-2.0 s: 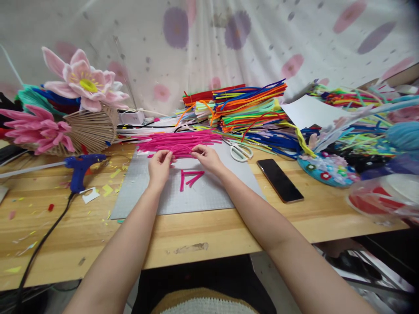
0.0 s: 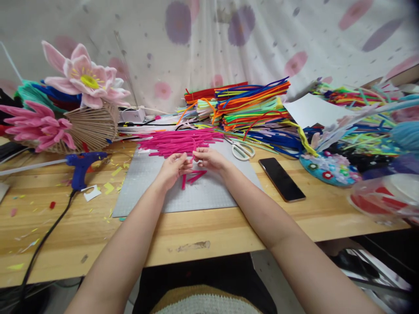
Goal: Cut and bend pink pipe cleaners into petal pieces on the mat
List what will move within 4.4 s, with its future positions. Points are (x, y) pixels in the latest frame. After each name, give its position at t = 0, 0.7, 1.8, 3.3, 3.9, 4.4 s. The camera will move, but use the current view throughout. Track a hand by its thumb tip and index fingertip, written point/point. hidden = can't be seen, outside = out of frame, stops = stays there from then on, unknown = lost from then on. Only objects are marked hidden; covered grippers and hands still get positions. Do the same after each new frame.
magenta pipe cleaner: (194, 151) (190, 151) (193, 161) (199, 160) (196, 158) (194, 175)
left hand: (203, 152)/(200, 156) (209, 160)/(206, 161) (213, 169)/(211, 169) (217, 170)/(209, 165) (209, 164)/(199, 159) (200, 170)/(194, 166)
right hand: (208, 153)/(213, 155) (210, 160)/(214, 159) (209, 153)/(212, 156) (212, 145)/(209, 149) (213, 144)/(213, 145) (213, 156)/(212, 155)

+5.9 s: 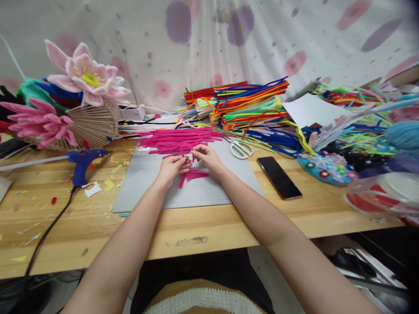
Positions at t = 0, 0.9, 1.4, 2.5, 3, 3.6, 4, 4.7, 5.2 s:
magenta pipe cleaner: (187, 151) (189, 153) (195, 156) (196, 159) (191, 170) stops
magenta pipe cleaner: hidden hidden hidden hidden (186, 154) (186, 156) (186, 161) (158, 153) (159, 152)
left hand: (203, 157)/(204, 157) (207, 163)/(208, 163) (211, 165)/(212, 166) (214, 168)/(212, 168) (201, 162)/(201, 164) (187, 159)/(187, 153) (187, 159)/(188, 157) (179, 152)/(179, 150) (181, 151)/(179, 150)
right hand: (206, 151)/(209, 153) (207, 151)/(205, 149) (209, 147)/(208, 148) (210, 148)/(211, 149) (243, 147)/(239, 141) (294, 173)/(288, 165) (306, 176)/(297, 170) (304, 176)/(293, 166) (309, 179)/(298, 175)

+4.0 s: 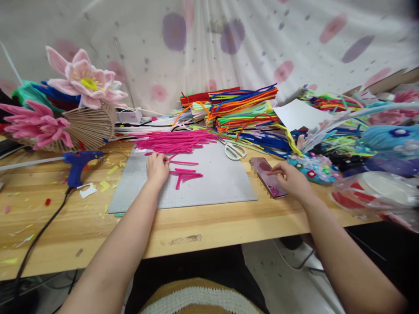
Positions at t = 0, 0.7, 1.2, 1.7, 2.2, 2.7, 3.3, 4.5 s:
magenta pipe cleaner: (182, 162) (154, 154) (155, 153) (156, 152) (156, 152) (169, 152) (179, 153) (163, 135)
left hand: (183, 160)/(184, 158) (176, 154)/(175, 151) (177, 153)/(175, 151) (176, 152)/(174, 150) (176, 152)/(176, 151) (187, 154)/(186, 152) (186, 154)/(188, 152) (180, 152)/(180, 150)
right hand: (296, 176)/(288, 171) (294, 176)/(284, 166) (299, 179)/(289, 176) (300, 181)/(288, 179) (305, 176)/(297, 175) (275, 154)/(272, 154) (202, 147)/(204, 148) (295, 171)/(296, 161)

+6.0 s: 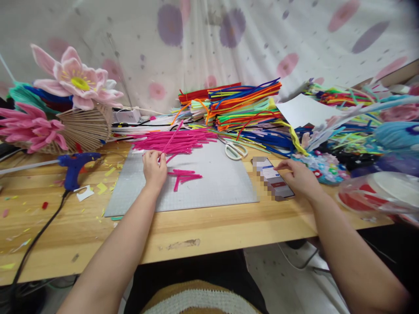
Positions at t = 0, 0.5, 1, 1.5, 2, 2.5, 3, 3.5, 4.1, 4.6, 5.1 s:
magenta pipe cleaner: (170, 140) (181, 149) (181, 156) (179, 150) (179, 154) (178, 159) (185, 162) (186, 162) (186, 164) (184, 162) (177, 160)
left hand: (179, 153)/(180, 155) (185, 155)/(186, 153) (190, 157)/(193, 156) (196, 157)/(196, 157) (201, 162)/(202, 160) (203, 166)/(203, 165) (205, 174)/(204, 174) (205, 174)/(206, 173) (205, 173)/(205, 172) (203, 169)/(203, 167) (191, 164)/(188, 155)
right hand: (304, 172)/(293, 167) (304, 170)/(293, 166) (210, 158)/(208, 154) (200, 151)/(204, 152) (197, 152)/(202, 153) (197, 154)/(201, 154) (202, 151)/(194, 152) (201, 149)/(197, 155) (200, 149)/(200, 152) (201, 148)/(201, 150) (203, 155)/(203, 155)

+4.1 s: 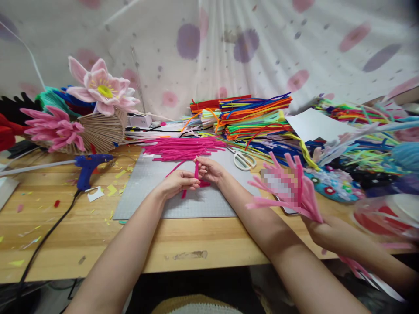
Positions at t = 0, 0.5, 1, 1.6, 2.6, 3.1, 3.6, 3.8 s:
magenta pipe cleaner: (197, 170) (195, 168) (188, 166) (187, 133) (192, 175) stops
magenta pipe cleaner: hidden hidden hidden hidden (185, 161) (182, 160) (198, 165) (196, 163)
left hand: (214, 181)/(215, 179) (213, 176)/(212, 174) (200, 170)/(197, 162) (205, 147)/(200, 141) (190, 167)/(187, 166) (186, 156)/(186, 157) (201, 164)/(201, 165) (201, 163)/(201, 162)
right hand: (211, 156)/(210, 159) (212, 155)/(211, 157) (213, 162)/(213, 162) (219, 156)/(220, 156) (221, 158)/(218, 157) (208, 161)/(207, 150) (217, 158)/(216, 164) (213, 164)/(215, 166)

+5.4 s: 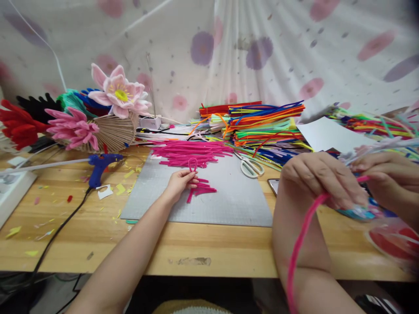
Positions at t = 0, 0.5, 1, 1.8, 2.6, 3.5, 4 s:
magenta pipe cleaner: (192, 163) (155, 154) (187, 159) (198, 170) (189, 158) stops
long light pink pipe cleaner: (313, 209) (205, 160) hidden hidden hidden (227, 130) hidden
left hand: (212, 172)/(213, 172) (178, 157)/(180, 157) (205, 166)/(205, 169) (214, 179)/(214, 182) (209, 172)/(210, 172) stops
right hand: (372, 176)/(370, 174) (256, 143)/(254, 143) (235, 140)/(240, 135) (214, 170)/(217, 171) (232, 150)/(235, 150) (256, 146)/(259, 148) unknown

